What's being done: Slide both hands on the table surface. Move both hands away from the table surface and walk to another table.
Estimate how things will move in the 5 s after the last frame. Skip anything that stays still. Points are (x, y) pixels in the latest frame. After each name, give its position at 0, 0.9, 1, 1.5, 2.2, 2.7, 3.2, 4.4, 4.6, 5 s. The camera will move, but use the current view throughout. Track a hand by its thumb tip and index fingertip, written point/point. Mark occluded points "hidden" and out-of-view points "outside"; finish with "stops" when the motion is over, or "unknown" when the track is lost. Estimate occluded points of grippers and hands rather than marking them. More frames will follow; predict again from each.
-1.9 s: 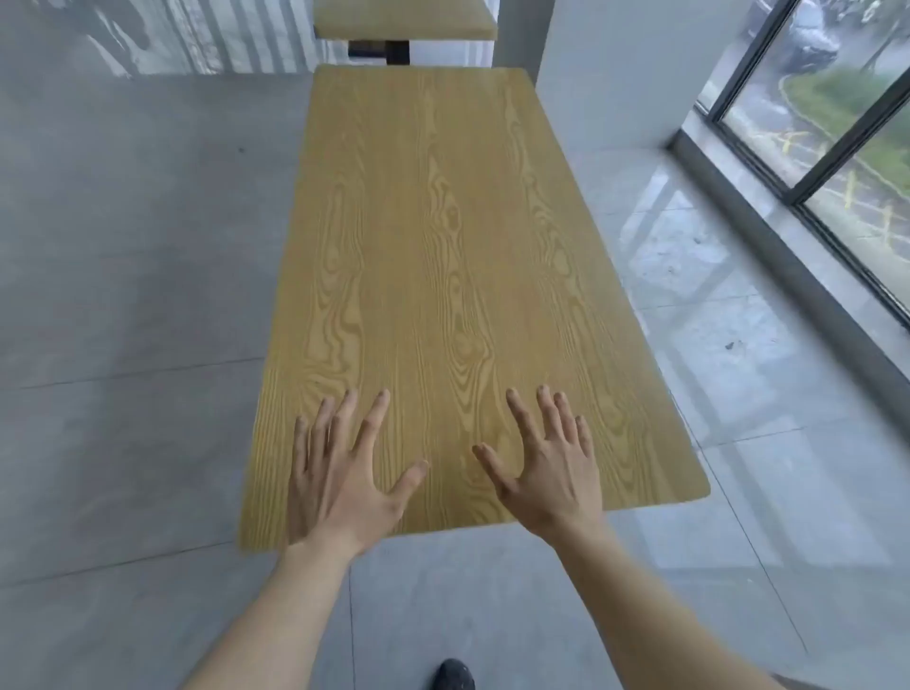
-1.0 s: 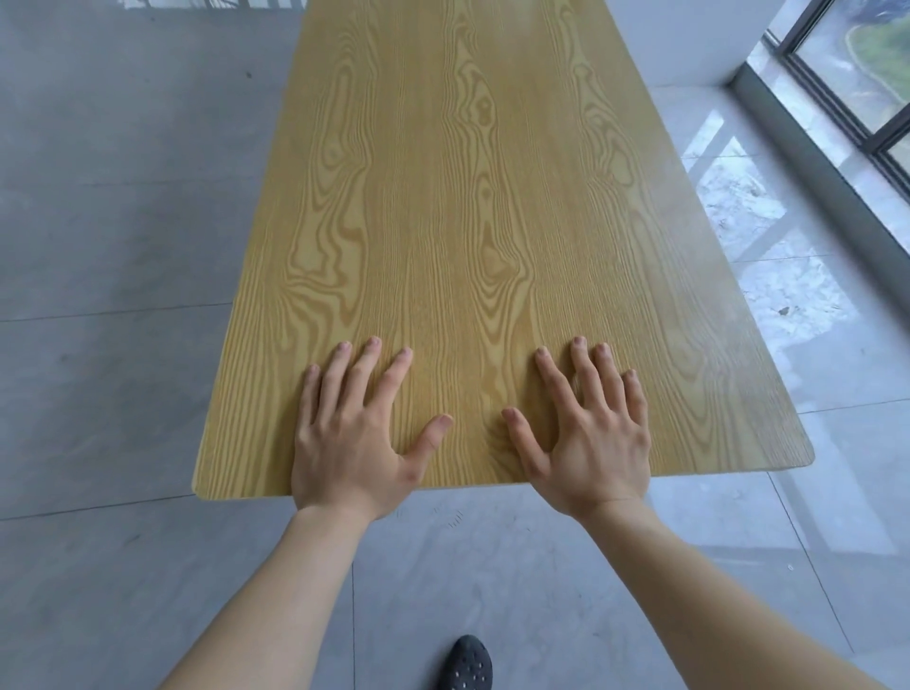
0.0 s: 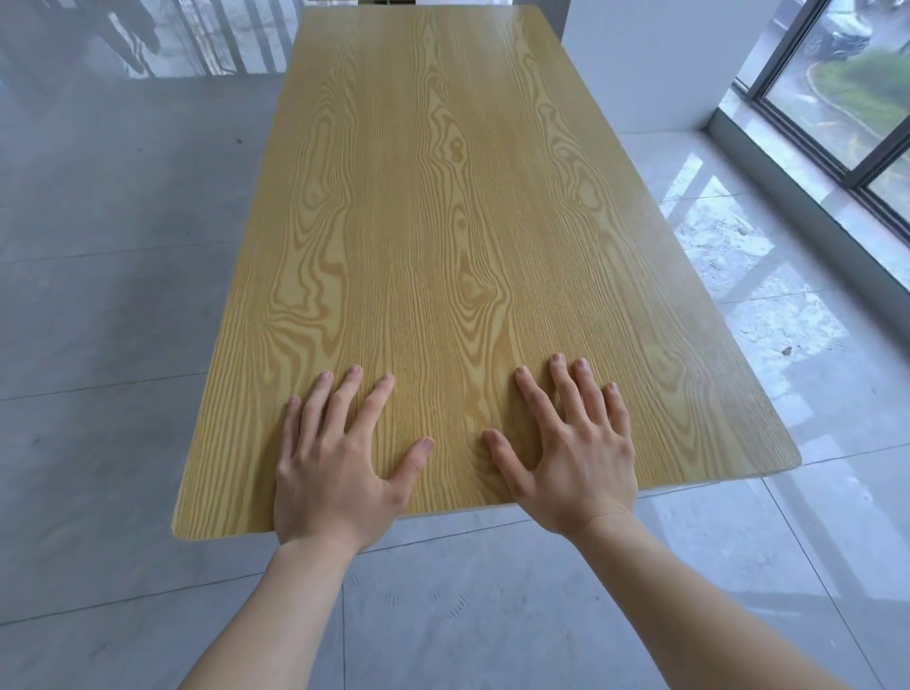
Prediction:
rectangular wood-grain table: (455, 235) (448, 169) (449, 170) (454, 161) stops
left hand: (425, 438)/(385, 377) (431, 304)/(395, 267) (431, 305)/(395, 267) (430, 299)/(394, 265) outside outside outside outside outside outside
right hand: (493, 429)/(527, 371) (486, 300)/(514, 263) (486, 301)/(514, 263) (484, 300)/(512, 260) outside outside outside outside outside outside

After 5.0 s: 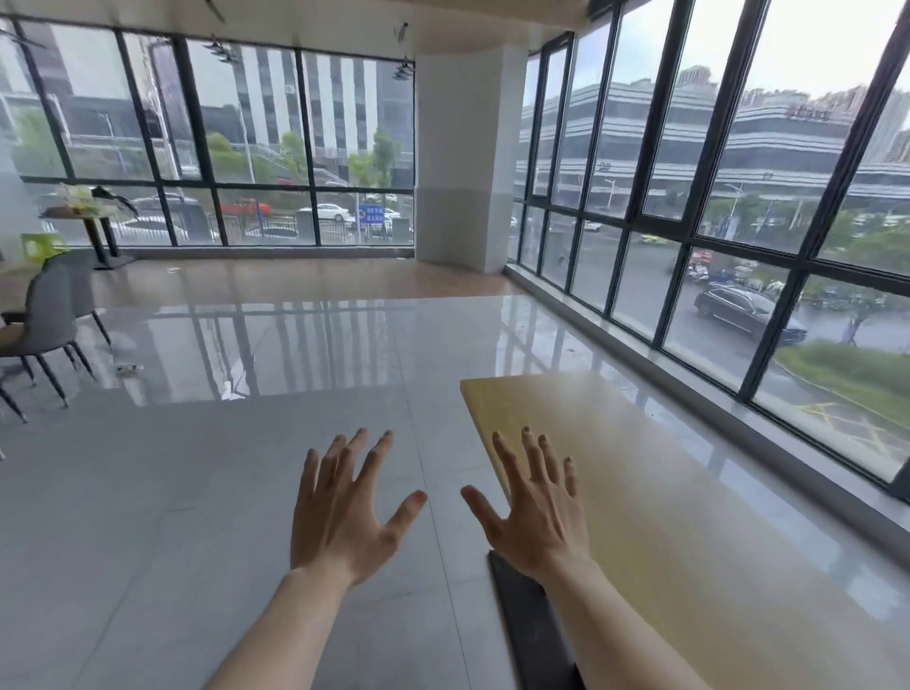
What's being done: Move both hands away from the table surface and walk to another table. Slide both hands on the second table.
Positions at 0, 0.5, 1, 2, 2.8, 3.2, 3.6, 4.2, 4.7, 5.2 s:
rectangular wood-grain table: (661, 519) (661, 519) (661, 519) (661, 519) (661, 519) (661, 519) (604, 534) (619, 552) (657, 603) (662, 619)
left hand: (419, 488)/(387, 425) (399, 325)/(383, 307) (421, 274)/(415, 264) (526, 273)/(546, 273) (533, 318)/(553, 324) (535, 354)/(552, 361) (539, 376)/(556, 385) (546, 385)/(563, 395) (566, 404)/(585, 417) (571, 410)/(591, 423)
right hand: (467, 481)/(503, 425) (421, 326)/(442, 306) (440, 279)/(458, 271) (526, 281)/(547, 293) (514, 325)/(511, 334) (517, 357)/(511, 368) (517, 376)/(512, 391) (522, 389)/(517, 400) (539, 409)/(535, 423) (544, 414)/(541, 429)

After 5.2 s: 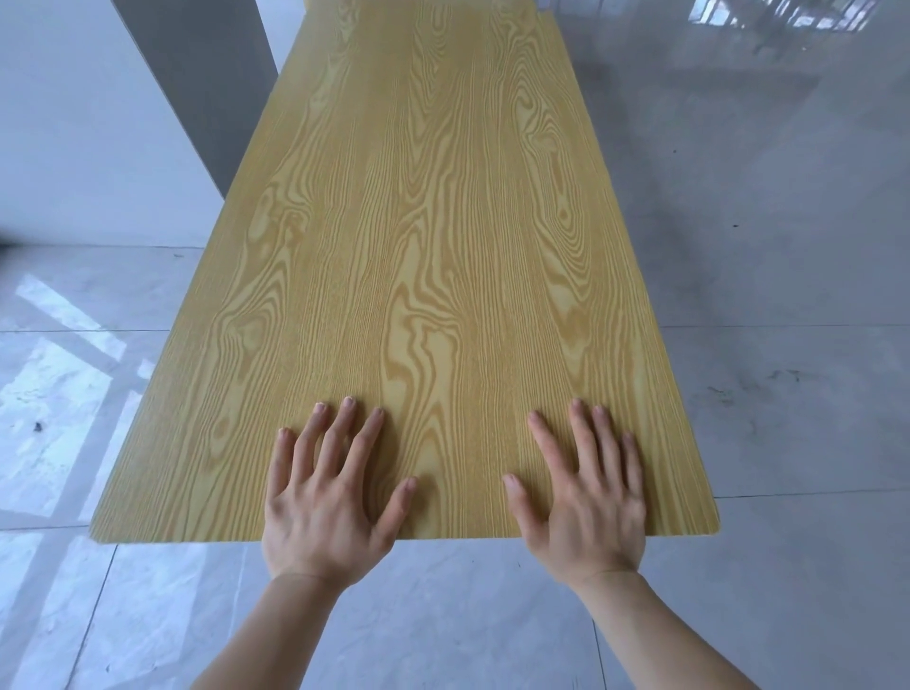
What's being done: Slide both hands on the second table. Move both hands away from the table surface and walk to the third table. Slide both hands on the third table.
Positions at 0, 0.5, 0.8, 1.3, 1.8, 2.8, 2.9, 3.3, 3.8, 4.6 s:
rectangular wood-grain table: (422, 242) (396, 222) (396, 222) (396, 222) (396, 222) (396, 222) (396, 222) (396, 222) (386, 221) (367, 230)
left hand: (407, 478)/(373, 415) (432, 470)/(390, 399) (580, 383)/(511, 305) (909, 38)/(789, 9) outside outside outside outside/(540, 9) (553, 56)/(524, 69) (543, 60)/(513, 69)
right hand: (514, 471)/(540, 415) (538, 460)/(564, 395) (668, 381)/(681, 308) outside outside outside outside outside (541, 23)/(509, 24) (529, 25)/(499, 24)

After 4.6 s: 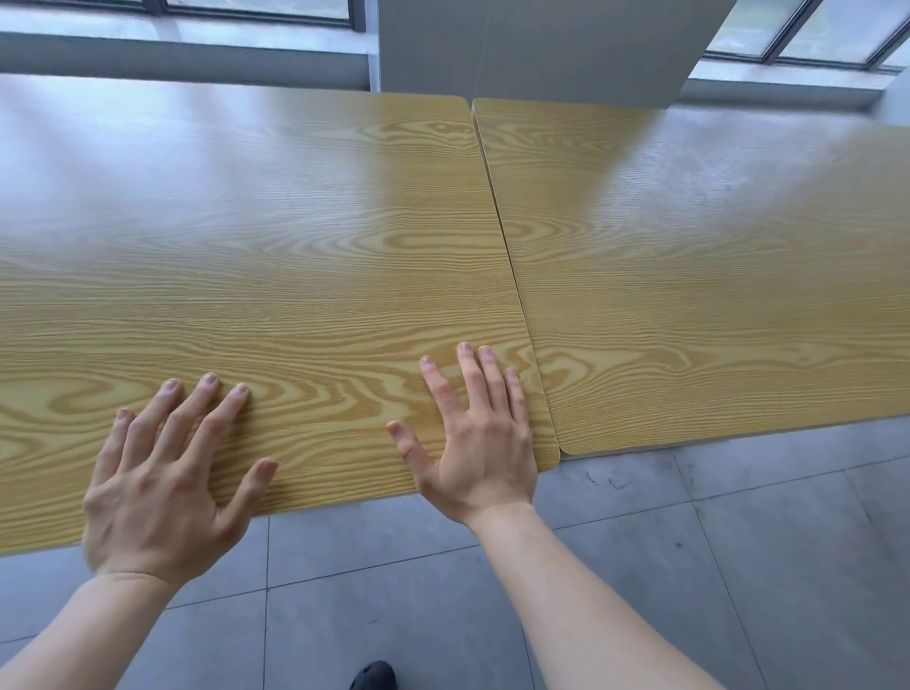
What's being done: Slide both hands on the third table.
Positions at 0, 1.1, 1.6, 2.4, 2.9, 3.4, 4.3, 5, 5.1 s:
rectangular wood-grain table: (192, 285) (195, 282) (197, 308) (197, 308) (197, 308) (250, 312) stops
left hand: (265, 457)/(238, 392) (263, 449)/(239, 387) (254, 391)/(234, 323) outside (317, 53)/(298, 53) (326, 62)/(308, 85) (334, 57)/(309, 79) stops
right hand: (398, 414)/(429, 357) (388, 410)/(424, 346) (379, 374)/(421, 311) (410, 39)/(437, 17) (357, 75)/(380, 61) (350, 70)/(390, 112) (357, 73)/(394, 85) (358, 73)/(396, 94) (359, 73)/(396, 96)

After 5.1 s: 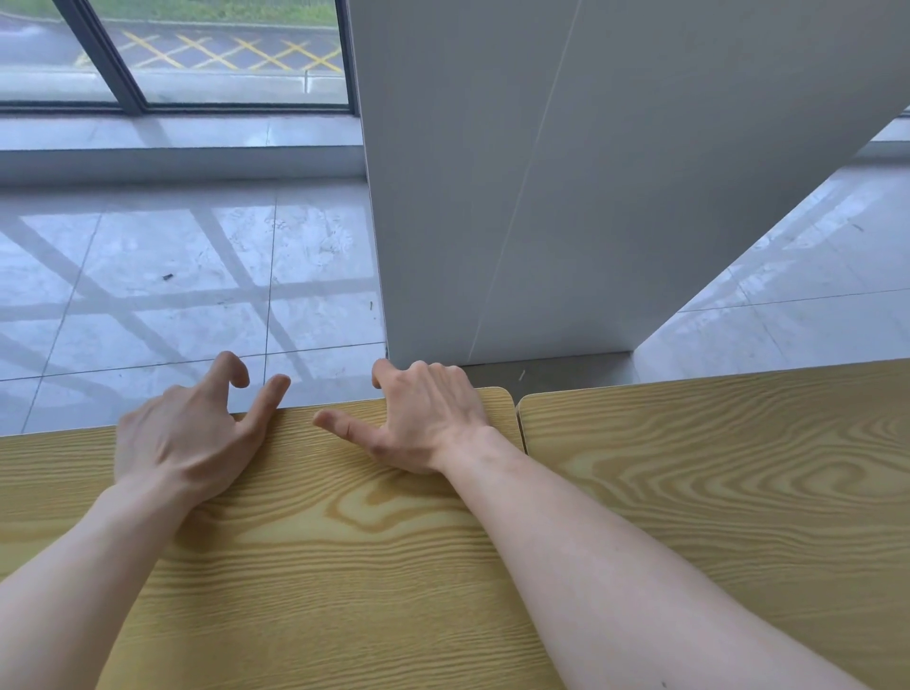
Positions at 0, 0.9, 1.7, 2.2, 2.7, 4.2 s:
rectangular wood-grain table: (206, 580) (173, 593) stops
left hand: (278, 375)/(242, 385) (280, 429)/(262, 375) (276, 460)/(255, 386) outside/(199, 622) outside outside
right hand: (323, 412)/(391, 388) (358, 412)/(394, 362) (375, 450)/(397, 380) (437, 685)/(456, 554) outside outside

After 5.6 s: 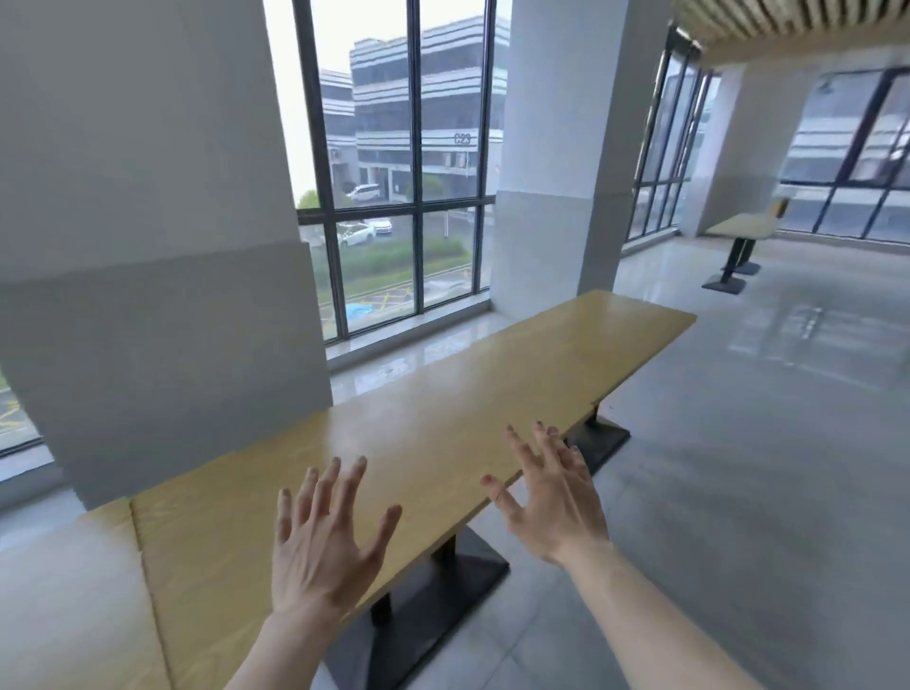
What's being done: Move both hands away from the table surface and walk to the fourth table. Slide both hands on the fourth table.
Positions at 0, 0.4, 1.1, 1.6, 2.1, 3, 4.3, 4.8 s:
rectangular wood-grain table: (590, 341) (590, 341) (590, 341) (590, 341) (590, 341) (590, 341) (548, 356) (547, 356)
left hand: (392, 507)/(361, 454) (592, 411)/(560, 369) (652, 332)/(630, 312) (669, 301)/(643, 290) (586, 292)/(564, 287) (517, 315)/(498, 314) (513, 327)/(499, 333) (513, 327)/(499, 334)
right hand: (486, 472)/(510, 419) (655, 415)/(671, 381) (683, 332)/(691, 318) (694, 296)/(692, 290) (610, 285)/(603, 279) (525, 314)/(519, 311) (517, 325)/(519, 328) (517, 325)/(519, 328)

